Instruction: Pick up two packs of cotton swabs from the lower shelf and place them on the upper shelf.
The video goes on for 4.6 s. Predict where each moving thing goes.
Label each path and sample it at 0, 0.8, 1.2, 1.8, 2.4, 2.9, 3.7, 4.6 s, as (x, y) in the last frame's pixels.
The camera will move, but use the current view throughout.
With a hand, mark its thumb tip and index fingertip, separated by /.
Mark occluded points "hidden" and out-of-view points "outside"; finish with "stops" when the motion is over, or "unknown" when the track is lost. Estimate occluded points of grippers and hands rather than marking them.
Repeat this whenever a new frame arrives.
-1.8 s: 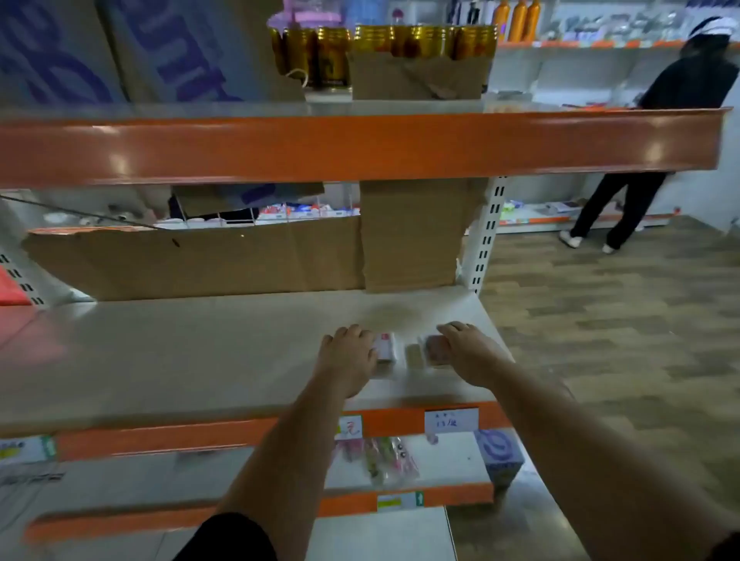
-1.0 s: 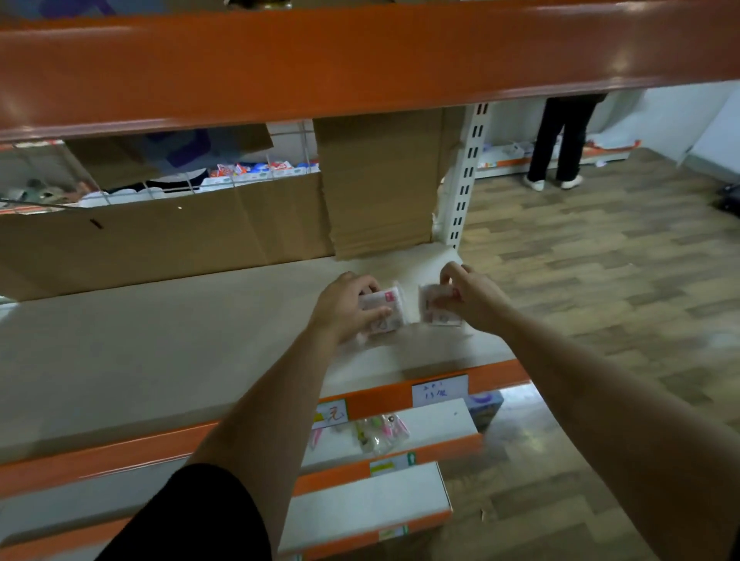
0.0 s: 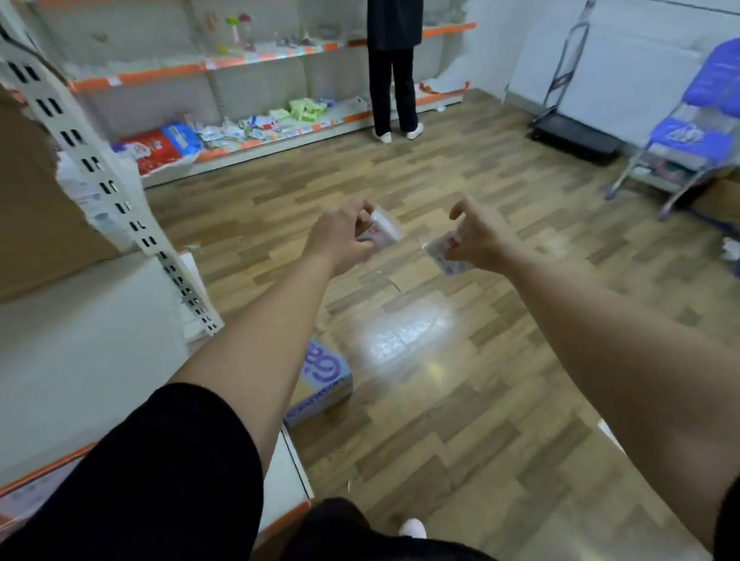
cotton swab pack with white and pink label: (378, 230) (372, 134) (376, 97) (318, 60) (275, 13) outside outside outside
cotton swab pack with white and pink label: (449, 253) (415, 138) (408, 99) (346, 61) (299, 15) outside outside outside
left hand: (371, 242)/(369, 217) (368, 140)/(370, 131) (370, 98)/(371, 94) (315, 65)/(310, 66) (273, 20)/(267, 17) outside outside outside
right hand: (447, 253)/(453, 220) (413, 137)/(416, 129) (404, 98)/(403, 89) (345, 63)/(342, 57) (298, 14)/(296, 9) outside outside outside

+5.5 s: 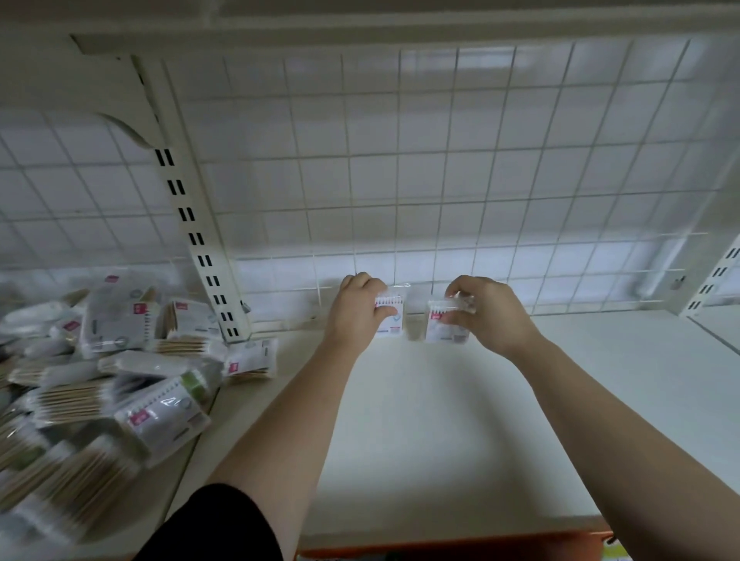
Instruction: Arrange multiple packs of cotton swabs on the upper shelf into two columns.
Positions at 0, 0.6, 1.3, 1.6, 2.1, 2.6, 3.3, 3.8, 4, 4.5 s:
cotton swab pack with white and pink label: (449, 320) (447, 323) (405, 331) (390, 331) (384, 322) (382, 320) stops
left hand: (394, 309)/(382, 291) (392, 306)/(379, 285) (325, 336)/(320, 337) (329, 344)/(323, 352) (330, 341)/(322, 351) (330, 342)/(322, 353) (292, 338)/(288, 337) (133, 353)/(143, 342) (105, 367)/(115, 353) (93, 373)/(104, 356)
right hand: (442, 317)/(448, 301) (439, 321)/(447, 304) (398, 328)/(405, 308) (392, 329)/(391, 307) (391, 316)/(390, 298) (390, 313)/(391, 289) (335, 317)/(330, 308) (221, 339)/(217, 328) (196, 353)/(194, 337) (199, 355)/(195, 341)

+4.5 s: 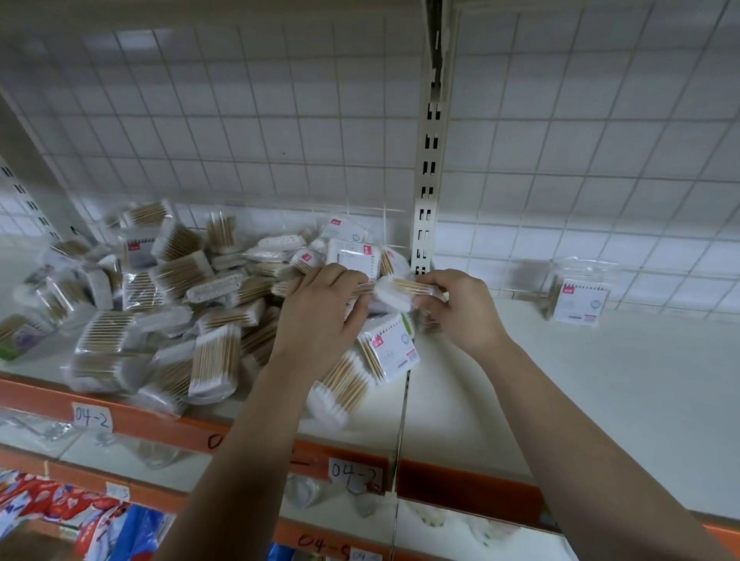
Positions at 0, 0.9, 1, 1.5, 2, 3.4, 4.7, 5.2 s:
cotton swab pack with white and pink label: (415, 290) (481, 294) (489, 298) (573, 312) (638, 349) (584, 306) (590, 291) (590, 291)
cotton swab pack with white and pink label: (385, 296) (395, 295) (403, 292) (486, 295) (563, 335) (565, 340) (587, 317) (587, 317)
left hand: (363, 295)/(359, 284) (390, 302)/(390, 279) (394, 294)/(393, 274) (491, 278)/(487, 254) (567, 326)/(559, 309) (564, 323)/(562, 315) (580, 306)/(572, 292) (573, 289)/(555, 269)
right hand: (421, 299)/(415, 286) (488, 300)/(489, 284) (497, 302)/(498, 286) (581, 306)/(575, 287) (633, 346)/(634, 324) (598, 299)/(604, 276) (655, 344)/(646, 343) (691, 304)/(671, 296)

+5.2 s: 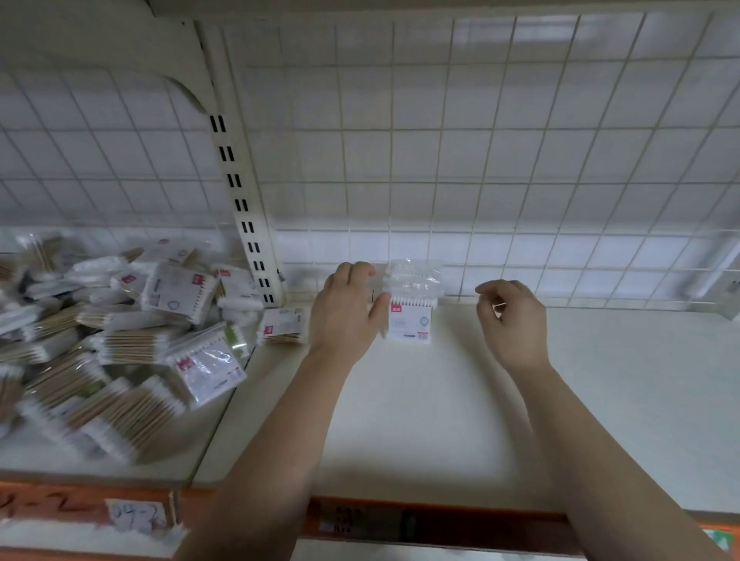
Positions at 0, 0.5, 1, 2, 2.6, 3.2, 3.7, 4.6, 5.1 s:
cotton swab pack with white and pink label: (206, 364) (206, 364) (206, 364) (211, 384) (239, 340) (292, 346) (376, 352) (417, 356) (405, 359)
cotton swab pack with white and pink label: (179, 290) (179, 290) (179, 290) (179, 290) (179, 294) (209, 284) (304, 329) (337, 309) (326, 322)
left hand: (383, 292)/(370, 273) (261, 310)/(251, 303) (125, 354)/(119, 346) (139, 320)/(138, 307) (163, 283)/(146, 270) (201, 278)/(194, 257) (302, 309)/(298, 295) (325, 315)/(313, 311) (309, 327)/(314, 311)
right hand: (487, 297)/(475, 290) (355, 286)/(342, 278) (210, 341)/(200, 323) (213, 357)/(222, 359) (249, 334)/(241, 318) (302, 340)/(297, 329) (384, 348)/(378, 334) (420, 346)/(414, 330) (408, 352)/(403, 335)

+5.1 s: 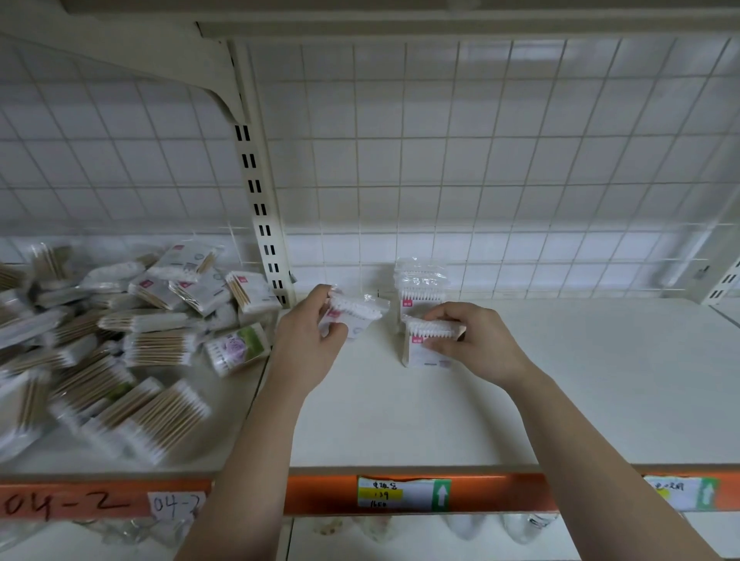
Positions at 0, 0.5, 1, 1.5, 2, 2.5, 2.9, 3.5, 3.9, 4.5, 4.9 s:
cotton swab pack with white and pink label: (431, 342) (421, 323) (418, 318) (426, 314) (426, 314) hidden hidden hidden hidden hidden hidden
cotton swab pack with white and pink label: (350, 315) (336, 321) (336, 325) (398, 327) (416, 341) (418, 334) stops
left hand: (334, 321)/(339, 305) (334, 316)/(314, 329) (337, 314)/(321, 312) (393, 322)/(380, 321) (409, 336)/(394, 334) (410, 327)/(398, 316) (417, 324)/(399, 318) (371, 310)/(361, 297) (289, 325)/(283, 311) (115, 373)/(108, 346) (71, 384)/(75, 367)
right hand: (426, 341)/(422, 324) (424, 321)/(418, 300) (418, 314)/(424, 297) (477, 311)/(464, 307) (489, 341)/(480, 343) (488, 343)/(479, 342) (490, 342)/(480, 339) (483, 296)/(470, 285) (376, 287)/(366, 280) (198, 342)/(187, 332) (162, 357)/(161, 335)

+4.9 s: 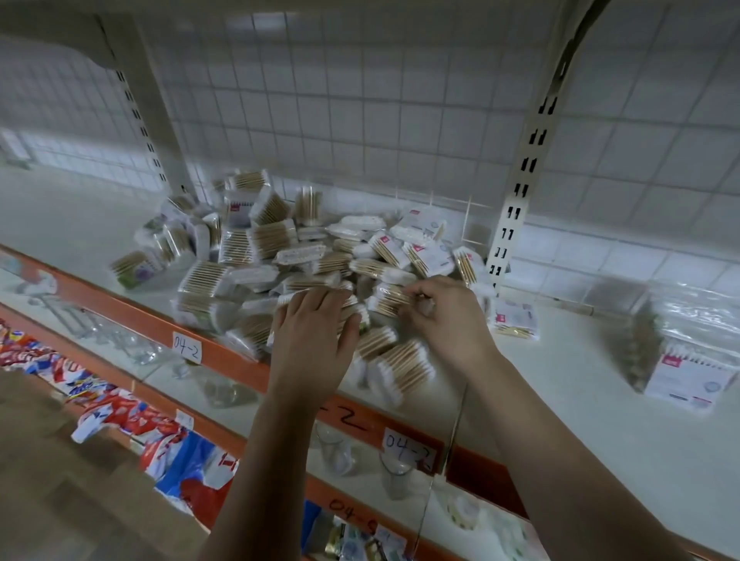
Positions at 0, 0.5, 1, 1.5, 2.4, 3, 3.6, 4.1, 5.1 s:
cotton swab pack with white and pink label: (392, 300) (399, 291) (454, 274) (488, 293) (551, 314) (727, 390) (709, 402) (702, 391) (722, 381)
cotton swab pack with white and pink label: (383, 272) (383, 272) (383, 272) (401, 287) (465, 272) (594, 355) (614, 378) (622, 390) (701, 426)
left hand: (355, 312)/(346, 297) (353, 306)/(348, 292) (376, 295)/(372, 276) (408, 293)/(399, 274) (465, 262)/(460, 244) (604, 319)/(600, 303) (637, 361)/(623, 337) (650, 374)/(636, 354) (717, 429)/(718, 391)
right hand: (404, 310)/(404, 289) (407, 299)/(407, 284) (471, 274)/(471, 270) (490, 303)/(493, 290) (550, 316)/(571, 301) (702, 387)/(732, 363) (713, 405)/(708, 363) (703, 388)/(722, 354) outside

